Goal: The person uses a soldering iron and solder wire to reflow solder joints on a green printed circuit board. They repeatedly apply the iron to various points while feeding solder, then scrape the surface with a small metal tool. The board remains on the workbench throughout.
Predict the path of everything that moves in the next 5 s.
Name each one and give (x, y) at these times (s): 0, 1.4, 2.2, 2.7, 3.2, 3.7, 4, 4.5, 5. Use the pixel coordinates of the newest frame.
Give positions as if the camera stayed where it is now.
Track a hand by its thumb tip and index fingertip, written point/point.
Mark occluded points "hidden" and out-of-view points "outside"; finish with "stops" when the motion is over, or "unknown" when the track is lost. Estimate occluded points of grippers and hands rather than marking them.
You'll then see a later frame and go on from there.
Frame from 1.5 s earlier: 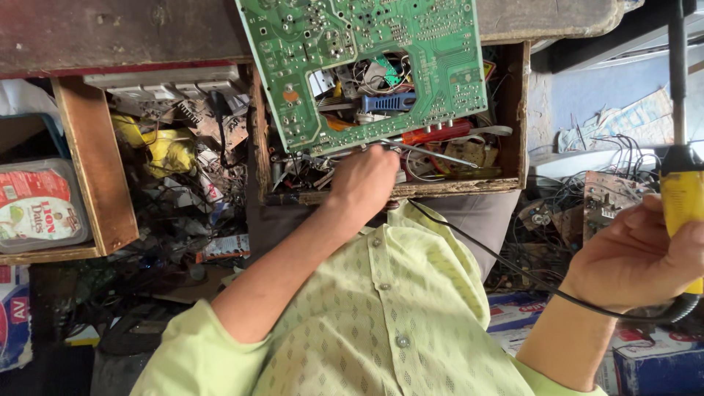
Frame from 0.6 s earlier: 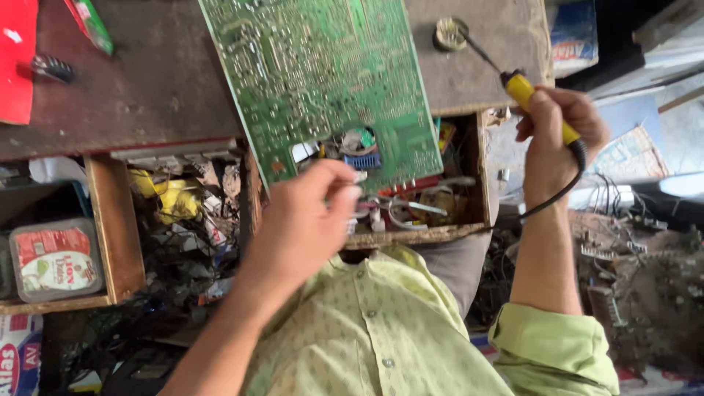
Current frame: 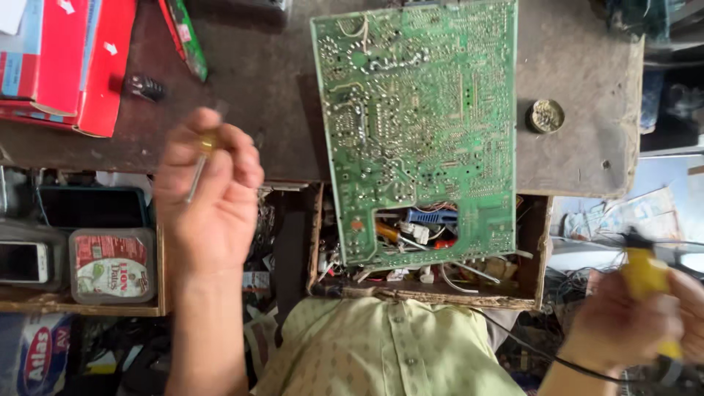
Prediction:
yellow soldering iron: (642, 266) (467, 164) (469, 159) (467, 156) (468, 154) (476, 131) (471, 132) (471, 149) (481, 151)
thin metal tool with yellow grip: (205, 152) (327, 113) (329, 105) (325, 106) stops
left hand: (217, 152)/(214, 120) (337, 109)/(326, 105) (341, 103)/(328, 99) (337, 102)/(326, 100) stops
right hand: (673, 297)/(667, 270) (490, 176)/(488, 167) (488, 169)/(486, 159) (488, 167)/(485, 154) (490, 167)/(485, 156) (495, 145)/(496, 132) (492, 145)/(494, 132) (496, 161)/(493, 149) (507, 162)/(499, 148)

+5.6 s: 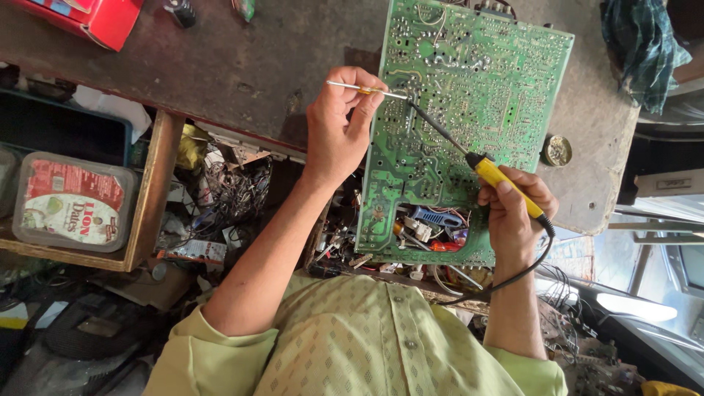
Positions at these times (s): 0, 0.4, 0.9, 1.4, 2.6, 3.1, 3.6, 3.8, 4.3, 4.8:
yellow soldering iron: (486, 171) (485, 172) (488, 174) (474, 179) (456, 187) stops
thin metal tool with yellow grip: (365, 90) (368, 91) (367, 92) (365, 96) (352, 96) (360, 96) (365, 105) (366, 104) (365, 103) (356, 98)
left hand: (378, 92)/(368, 83) (381, 93)/(372, 84) (381, 93)/(370, 83) (375, 97)/(366, 87) (360, 100)/(351, 91) (372, 100)/(362, 86) (376, 107)/(366, 96) (378, 108)/(366, 97) (377, 107)/(367, 96) (366, 101)/(353, 91)
right hand: (506, 184)/(503, 172) (494, 190)/(503, 178) (492, 191)/(503, 179) (489, 196)/(490, 183) (472, 200)/(472, 191) stops

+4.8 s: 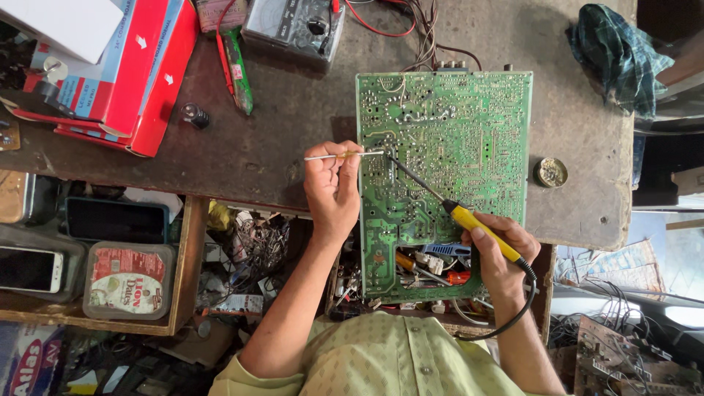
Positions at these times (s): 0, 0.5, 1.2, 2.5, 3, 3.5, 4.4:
yellow soldering iron: (462, 216) (572, 237) (487, 240) (458, 221) (491, 219) (610, 353) (570, 269)
thin metal tool with yellow grip: (345, 155) (329, 161) (337, 163) (333, 150) (323, 154) (309, 145) hidden
wooden drawer full of tools: (440, 271) (440, 271) (440, 271) (440, 271) (440, 271) (440, 271) (440, 246)
left hand: (354, 156)/(342, 150) (341, 162)/(325, 156) (349, 165)/(337, 157) (340, 151)/(326, 145) (332, 151)/(319, 144) (324, 145)/(322, 143) (340, 253)/(319, 273)
right hand: (480, 228)/(478, 217) (584, 249)/(583, 247) (509, 253)/(509, 243) (468, 242)/(469, 229) (513, 236)/(514, 225) outside/(617, 366) (505, 279)/(533, 280)

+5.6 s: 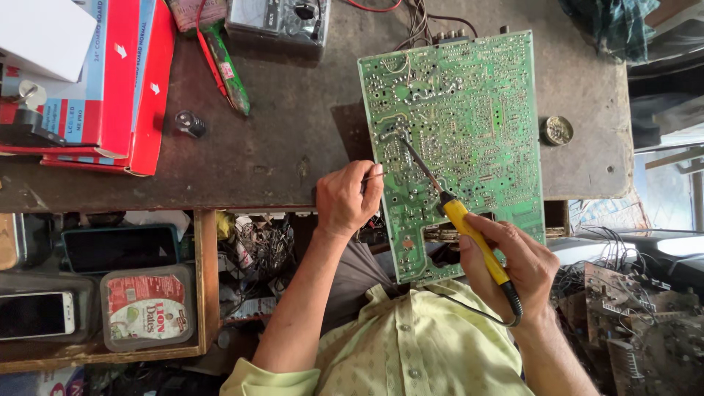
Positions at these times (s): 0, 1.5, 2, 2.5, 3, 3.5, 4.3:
yellow soldering iron: (455, 211) (439, 212) (451, 217) (457, 208) (469, 205) (499, 171) (506, 154)
right hand: (468, 236)/(475, 215) (445, 239)/(455, 217) (459, 244)/(466, 221) (470, 234)/(477, 213) (484, 225)/(488, 206) (527, 190)/(521, 171) (536, 165)/(532, 149)

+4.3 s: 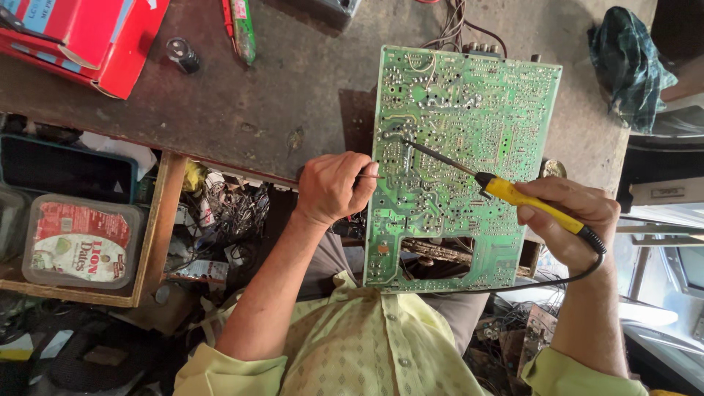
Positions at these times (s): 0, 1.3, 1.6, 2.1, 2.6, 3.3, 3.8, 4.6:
yellow soldering iron: (499, 188) (504, 257) (499, 257) (484, 250) (486, 250) (486, 249) (489, 246) (468, 204)
thin metal tool with yellow grip: (363, 176) (298, 110) (317, 103) (349, 114) (347, 123) (351, 122) (331, 131) (358, 133)
left hand: (375, 165)/(365, 168) (315, 116)/(324, 118) (330, 107)/(330, 79) (343, 105)/(347, 103) (352, 120)/(340, 117) (358, 124)/(344, 122) (336, 125)/(328, 120) (371, 133)/(352, 130)
right hand: (524, 207)/(525, 190) (518, 288)/(518, 274) (513, 288)/(513, 274) (498, 279)/(499, 262) (499, 279)/(502, 262) (499, 279)/(501, 263) (507, 279)/(508, 262) (491, 220)/(485, 205)

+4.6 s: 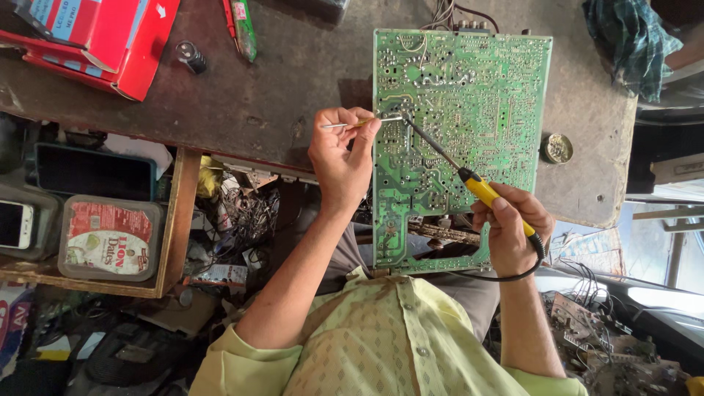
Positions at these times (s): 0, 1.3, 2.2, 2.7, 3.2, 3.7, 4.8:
yellow soldering iron: (477, 187) (497, 197) (480, 205) (485, 196) (598, 222) (566, 220) (581, 231)
thin metal tool with yellow grip: (361, 122) (368, 107) (371, 116) (370, 111) (361, 109) (354, 112) (341, 112)
green printed circuit board: (458, 151) (458, 152) (460, 152) (459, 151) (451, 156) (449, 155) (440, 152)
left hand: (374, 121)/(355, 120) (370, 114)/(365, 129) (377, 122)/(369, 135) (373, 120)/(366, 132) (367, 120)/(364, 127) (360, 119)/(353, 135) (349, 120)/(342, 135)
right hand: (501, 201)/(495, 187) (521, 215)/(515, 200) (504, 221)/(498, 210) (510, 211)/(505, 197) (607, 233)/(607, 224) (590, 244)/(591, 236) (597, 246)/(601, 234)

